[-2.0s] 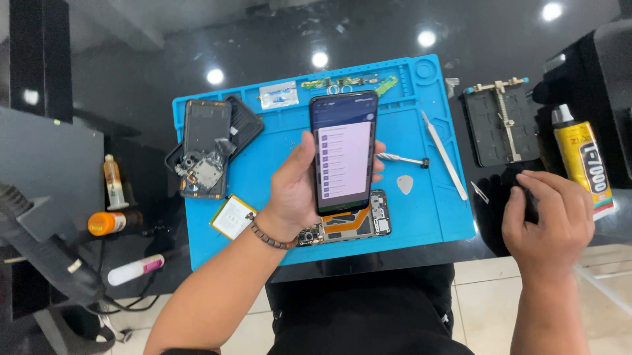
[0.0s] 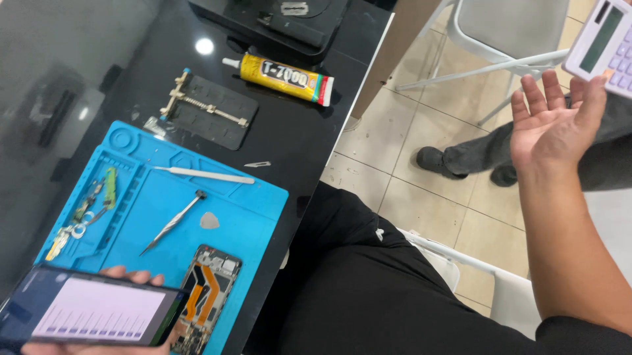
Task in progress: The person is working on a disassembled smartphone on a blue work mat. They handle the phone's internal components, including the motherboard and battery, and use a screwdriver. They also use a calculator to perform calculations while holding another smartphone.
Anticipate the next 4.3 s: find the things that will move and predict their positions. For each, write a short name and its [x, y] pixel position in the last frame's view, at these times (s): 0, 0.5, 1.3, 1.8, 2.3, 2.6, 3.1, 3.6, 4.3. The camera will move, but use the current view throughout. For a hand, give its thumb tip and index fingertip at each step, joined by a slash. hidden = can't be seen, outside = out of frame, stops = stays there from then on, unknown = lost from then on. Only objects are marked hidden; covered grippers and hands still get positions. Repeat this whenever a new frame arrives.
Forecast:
black smartphone with lit screen: hidden [73, 339] [81, 326] [76, 322] [69, 322] [70, 320] [77, 321] [85, 315] [76, 315]
white and lilac calculator: [610, 51] [434, 117] [269, 211] [248, 232] [239, 224] stops
right hand: [597, 83]/[568, 79] [432, 129]/[427, 132] [212, 217]/[202, 217] [185, 230]/[172, 234] [254, 307]/[222, 253] [255, 310]/[217, 252] [256, 286]/[225, 240] [265, 286]/[240, 237] [269, 276]/[253, 253]

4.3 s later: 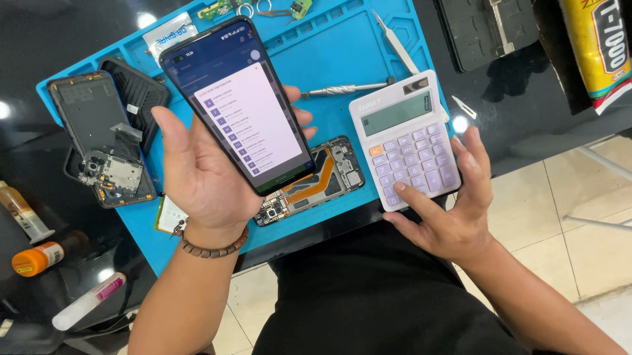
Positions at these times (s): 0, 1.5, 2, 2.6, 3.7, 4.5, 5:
right hand: [388, 215]/[401, 185] [413, 208]/[442, 176] [433, 196]/[456, 160] [423, 207]/[437, 161] [403, 235]/[409, 186] [441, 207]/[460, 171] [443, 202]/[456, 162]

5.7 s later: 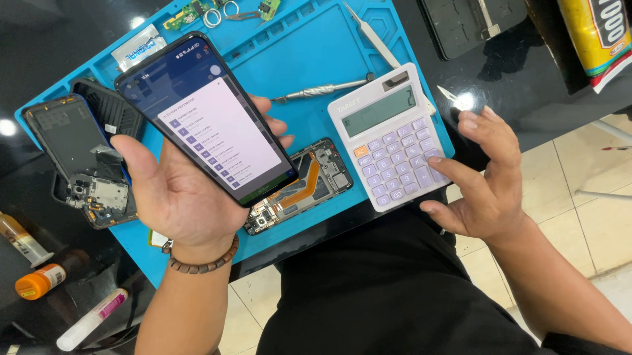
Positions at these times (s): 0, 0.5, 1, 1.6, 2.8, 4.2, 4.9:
black smartphone with lit screen: [209, 120] [209, 119] [209, 120] [205, 119] [211, 119] [209, 135] [213, 133]
left hand: [119, 146]/[223, 80] [119, 146]/[224, 80] [120, 147]/[222, 81] [118, 148]/[217, 79] [123, 144]/[224, 79] [131, 149]/[223, 90] [132, 148]/[220, 88]
right hand: [426, 208]/[436, 157] [440, 210]/[448, 164] [430, 220]/[435, 173] [382, 245]/[379, 192] [431, 210]/[461, 174] [362, 214]/[414, 169] [362, 213]/[419, 160]

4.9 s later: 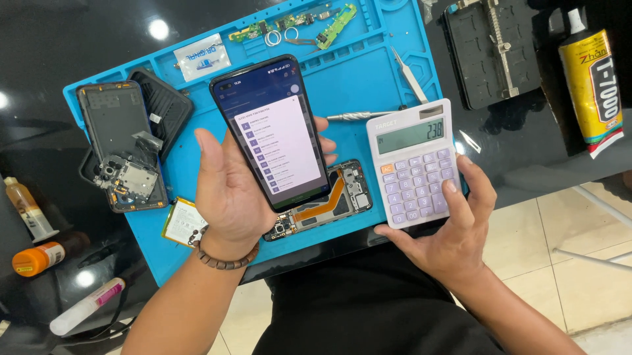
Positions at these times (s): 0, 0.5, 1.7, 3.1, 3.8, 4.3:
left hand: [204, 134]/[285, 96] [203, 138]/[286, 95] [197, 148]/[277, 101] [237, 156]/[277, 100] [261, 161]/[274, 104] [273, 158]/[274, 107]
right hand: [380, 230]/[448, 187] [385, 235]/[453, 190] [442, 219]/[469, 172] stops

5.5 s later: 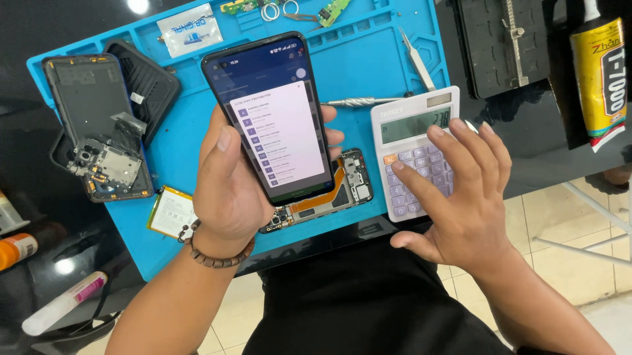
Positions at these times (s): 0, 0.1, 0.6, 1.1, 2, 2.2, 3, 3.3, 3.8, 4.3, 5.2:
black smartphone with lit screen: [273, 118] [267, 121] [275, 124] [276, 117] [275, 114] [278, 113] [280, 114] [278, 114] [279, 117] [280, 116] [285, 122]
left hand: [233, 137]/[276, 83] [231, 138]/[275, 83] [227, 138]/[278, 89] [227, 137]/[278, 81] [225, 136]/[273, 80] [225, 137]/[274, 79] [225, 135]/[274, 77] [222, 134]/[274, 77] [224, 139]/[275, 78] [220, 144]/[271, 79] [215, 153]/[277, 88]
right hand: [391, 247]/[395, 166] [382, 246]/[387, 162] [386, 243]/[402, 172] [402, 248]/[413, 197] [417, 253]/[430, 203] [427, 239]/[440, 194] [439, 237]/[454, 182] [420, 244]/[431, 193] [453, 234]/[461, 191] [419, 243]/[431, 195] [401, 257]/[411, 209]

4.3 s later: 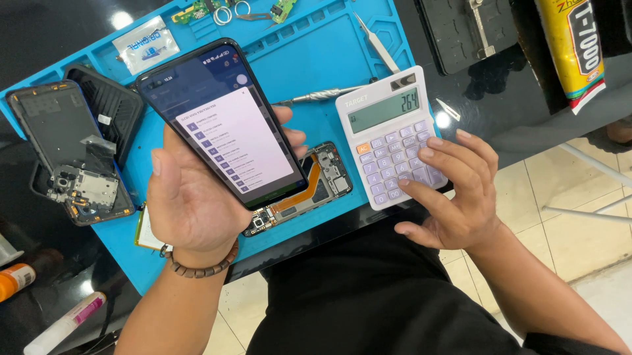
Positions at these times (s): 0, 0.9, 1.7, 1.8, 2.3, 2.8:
black smartphone with lit screen: [226, 124] [229, 130] [236, 130] [228, 131] [235, 137] [235, 145]
left hand: [162, 160]/[214, 88] [157, 170]/[217, 96] [162, 172]/[220, 95] [158, 173]/[219, 96] [164, 175]/[218, 100] [163, 179]/[223, 98]
right hand: [397, 232]/[405, 182] [382, 247]/[387, 198] [394, 230]/[402, 175] [417, 224]/[425, 171] [424, 207]/[457, 161] [426, 91]/[423, 51]

